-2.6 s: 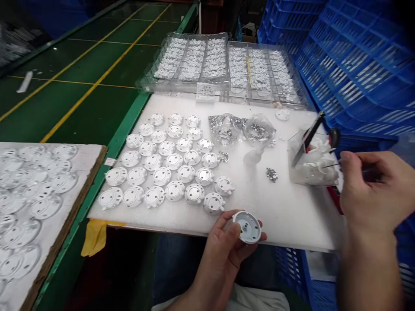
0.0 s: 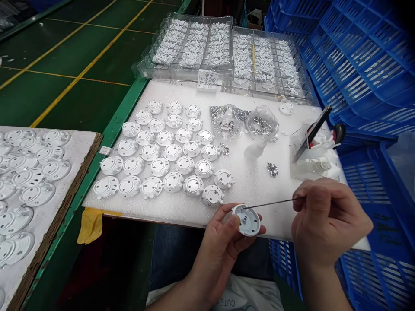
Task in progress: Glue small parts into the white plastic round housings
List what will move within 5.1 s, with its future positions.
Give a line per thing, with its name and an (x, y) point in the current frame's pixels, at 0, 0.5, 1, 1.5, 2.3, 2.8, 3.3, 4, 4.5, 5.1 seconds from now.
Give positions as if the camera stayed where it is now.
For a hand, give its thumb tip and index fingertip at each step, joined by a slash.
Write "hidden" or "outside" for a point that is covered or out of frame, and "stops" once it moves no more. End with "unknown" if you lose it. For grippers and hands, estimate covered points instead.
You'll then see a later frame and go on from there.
white round plastic housing: (246, 220) (246, 220) (246, 220) (245, 219) (244, 219) (244, 219) (244, 219) (244, 219) (255, 232) (256, 229)
thin metal glue rod: (276, 203) (283, 204) (282, 204) (278, 202) (291, 204) (314, 184) (336, 166) stops
left hand: (243, 211)/(241, 210) (243, 209)/(242, 210) (242, 209)/(242, 211) (238, 207)/(243, 211) (235, 206)/(244, 211) (237, 207)/(242, 211) (235, 207)/(245, 211) (238, 207)/(247, 207) (267, 247)/(261, 218) (260, 236)/(261, 210)
right hand: (313, 183)/(300, 200) (330, 186)/(314, 201) (330, 187)/(314, 202) (325, 184)/(311, 201) (356, 189)/(335, 206) unknown

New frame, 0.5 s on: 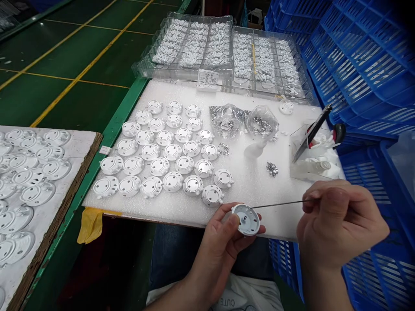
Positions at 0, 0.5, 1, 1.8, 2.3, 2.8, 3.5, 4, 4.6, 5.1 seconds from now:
white round plastic housing: (246, 219) (245, 219) (245, 219) (243, 219) (244, 218) (244, 218) (244, 219) (255, 231) (255, 229) (249, 208)
thin metal glue rod: (283, 204) (282, 204) (278, 202) (291, 204) (314, 183) (334, 166) stops
left hand: (243, 209)/(241, 210) (241, 209)/(242, 211) (237, 206)/(242, 211) (235, 205)/(244, 211) (236, 207)/(242, 210) (235, 206)/(244, 211) (237, 207)/(246, 206) (266, 247)/(261, 218) (260, 236)/(261, 210) (242, 211)/(254, 201)
right hand: (330, 186)/(314, 201) (329, 186)/(313, 201) (325, 184)/(310, 200) (355, 189)/(335, 206) unknown

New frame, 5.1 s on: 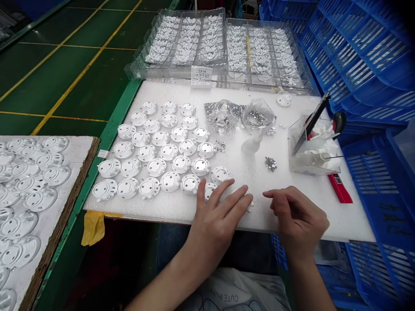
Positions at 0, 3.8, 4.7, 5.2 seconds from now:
white round plastic housing: (247, 205) (235, 201) stops

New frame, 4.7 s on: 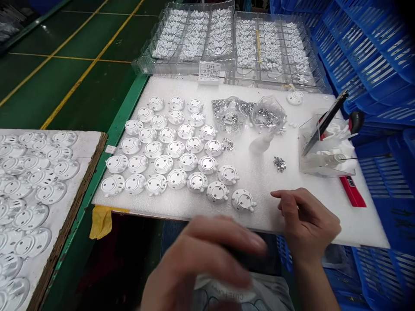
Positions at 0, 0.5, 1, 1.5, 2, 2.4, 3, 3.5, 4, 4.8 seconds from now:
left hand: (224, 268)/(232, 251) (215, 197)/(217, 186) (220, 200)/(213, 188) (203, 203)/(203, 188) (214, 202)/(212, 185) (212, 201)/(212, 183) (229, 193)/(240, 177) (233, 191)/(238, 174) (230, 195)/(229, 169) (241, 214)/(238, 196)

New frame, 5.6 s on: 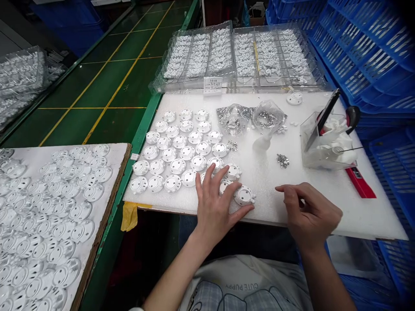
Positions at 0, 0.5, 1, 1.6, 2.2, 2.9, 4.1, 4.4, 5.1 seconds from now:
white round plastic housing: (244, 196) (244, 196) (244, 196) (244, 196) (244, 196) (244, 196) (259, 188) stops
white round plastic housing: (226, 186) (226, 186) (224, 189) (224, 190) (224, 190) (223, 187) (232, 201) (243, 200) (246, 200)
left hand: (252, 201)/(239, 186) (226, 198)/(223, 185) (228, 194)/(221, 184) (229, 194)/(222, 183) (230, 194)/(223, 183) (242, 241)/(248, 209) (231, 203)/(231, 191) (244, 204)/(239, 191) (245, 209)/(242, 181)
right hand: (285, 187)/(276, 192) (286, 187)/(277, 192) (286, 187)/(276, 193) (285, 186)/(277, 191) (285, 186)/(277, 191) (250, 238)/(249, 246) (258, 195)/(260, 176) (290, 194)/(290, 186) (291, 202)/(291, 194)

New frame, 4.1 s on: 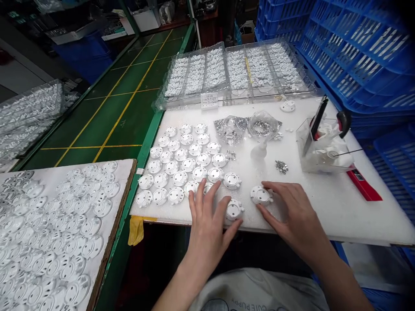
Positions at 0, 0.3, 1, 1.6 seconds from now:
white round plastic housing: (233, 210) (245, 209) (247, 209) hidden
left hand: (233, 213)/(232, 200) (247, 213)/(240, 199) (248, 218)/(242, 190) (271, 212)/(261, 186)
right hand: (259, 203)/(260, 184) (291, 201)/(288, 193) (293, 209)/(290, 201) (293, 207)/(290, 202)

